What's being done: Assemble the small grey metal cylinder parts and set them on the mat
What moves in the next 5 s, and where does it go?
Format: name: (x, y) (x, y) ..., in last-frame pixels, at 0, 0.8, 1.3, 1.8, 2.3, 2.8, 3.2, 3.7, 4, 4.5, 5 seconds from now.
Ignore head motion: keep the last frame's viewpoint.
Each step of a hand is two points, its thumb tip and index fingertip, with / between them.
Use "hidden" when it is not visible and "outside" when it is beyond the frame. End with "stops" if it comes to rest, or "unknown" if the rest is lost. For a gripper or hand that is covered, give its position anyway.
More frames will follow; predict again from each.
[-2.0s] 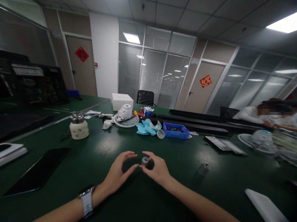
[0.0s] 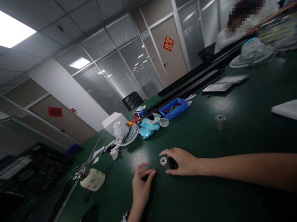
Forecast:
small grey metal cylinder: (165, 163) (181, 136) (199, 119) stops
small grey metal cylinder: (220, 122) (220, 122) (220, 122) (220, 122) (220, 122) (220, 122) (220, 122) (210, 134) (182, 155) (161, 169) (162, 169)
left hand: (154, 170)/(148, 165) (144, 167)/(144, 163) (139, 166)/(141, 163) (138, 167)/(140, 165) (141, 167)/(143, 165) (141, 167)/(143, 165) (141, 167)/(143, 166) (143, 167)/(143, 165) (146, 169)/(144, 164) (149, 167)/(149, 160) (153, 165)/(154, 162)
right hand: (168, 174)/(160, 156) (182, 142)/(179, 134) (178, 141)/(172, 133) (158, 167)/(153, 170) (194, 114)/(192, 113) (196, 113)/(194, 113) (211, 124)/(209, 113) (207, 137)/(206, 132) (182, 162)/(180, 153) (163, 181)/(164, 166) (163, 180)/(163, 167)

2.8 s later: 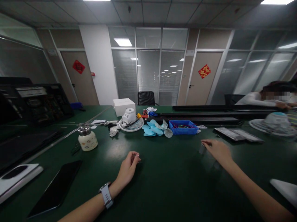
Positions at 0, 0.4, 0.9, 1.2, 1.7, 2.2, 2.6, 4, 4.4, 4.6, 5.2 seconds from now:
small grey metal cylinder: (217, 165) (217, 165) (208, 166) (176, 167) (153, 168) stops
left hand: (138, 156)/(138, 156) (139, 156)/(139, 156) (140, 156)/(139, 155) (143, 159)/(141, 155) (146, 160)/(147, 154) (152, 160)/(152, 158) (146, 168)/(146, 166) unknown
right hand: (204, 142)/(202, 142) (213, 159)/(214, 149) (204, 167)/(205, 162) (174, 172)/(175, 165) (151, 177)/(156, 167) (151, 177)/(156, 167) (152, 178)/(154, 165) unknown

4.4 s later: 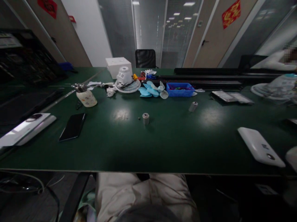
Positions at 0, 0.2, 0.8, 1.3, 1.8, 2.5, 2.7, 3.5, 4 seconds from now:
small grey metal cylinder: (146, 119) (146, 119) (146, 119) (157, 117) (199, 112) stops

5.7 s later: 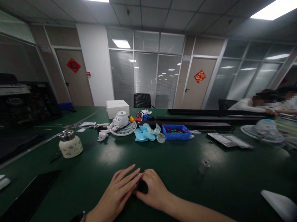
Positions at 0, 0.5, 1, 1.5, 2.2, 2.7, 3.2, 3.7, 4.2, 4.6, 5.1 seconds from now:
small grey metal cylinder: (137, 184) (137, 185) (135, 183) (135, 182) (164, 162) (181, 157) (195, 153) stops
tiny dark metal insert: hidden hidden hidden hidden hidden hidden hidden (164, 152) (194, 149) stops
left hand: (130, 186)/(141, 174) (135, 181)/(140, 175) (134, 175)/(131, 177) (126, 170)/(121, 172) (128, 177)/(129, 174) (125, 171)/(126, 170) (120, 164)/(120, 163) (121, 165)/(121, 164) stops
right hand: (135, 193)/(136, 183) (134, 195)/(134, 180) (134, 194)/(135, 180) (132, 199)/(134, 171) (163, 165)/(163, 156) (178, 156)/(176, 149) (123, 183)/(122, 178) (166, 153)/(163, 153) (197, 147)/(195, 148) stops

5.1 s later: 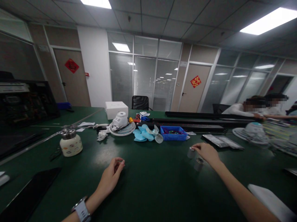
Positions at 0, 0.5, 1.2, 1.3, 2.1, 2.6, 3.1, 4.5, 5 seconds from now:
small grey metal cylinder: (199, 165) (199, 165) (188, 166) (175, 166) (144, 170) (144, 170) (143, 170) (144, 170) (146, 169)
left hand: (124, 162)/(123, 161) (125, 163)/(123, 161) (130, 164)/(131, 159) (137, 169)/(139, 158) (143, 165)/(145, 165) (128, 161)/(124, 163) (131, 169)/(130, 165) stops
right hand: (194, 147)/(193, 148) (193, 147)/(190, 148) (187, 168)/(185, 161) (174, 170)/(173, 163) (143, 179)/(143, 167) (142, 179)/(144, 167) (142, 179)/(143, 169) (142, 179)/(142, 169) (145, 176)/(146, 168)

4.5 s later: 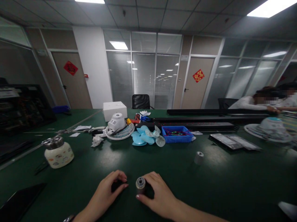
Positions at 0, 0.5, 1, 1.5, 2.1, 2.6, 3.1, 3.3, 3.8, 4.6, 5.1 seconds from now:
small grey metal cylinder: (141, 186) (144, 185) (200, 173) stops
tiny dark metal insert: hidden hidden hidden (122, 183) (169, 170) (207, 159) (200, 165) (199, 164) (199, 164) hidden hidden
left hand: (126, 184)/(126, 180) (126, 184)/(127, 180) (125, 185)/(127, 180) (116, 168)/(120, 170) (115, 168)/(118, 170) (118, 169)/(119, 170) stops
right hand: (139, 199)/(140, 184) (143, 195)/(144, 183) (197, 174)/(198, 169) (154, 212)/(144, 188) (140, 191)/(129, 192) (213, 168)/(207, 161) (206, 168)/(200, 164) (206, 168)/(199, 164) (205, 167)/(199, 163) (198, 162)/(200, 150) (190, 156)/(192, 154)

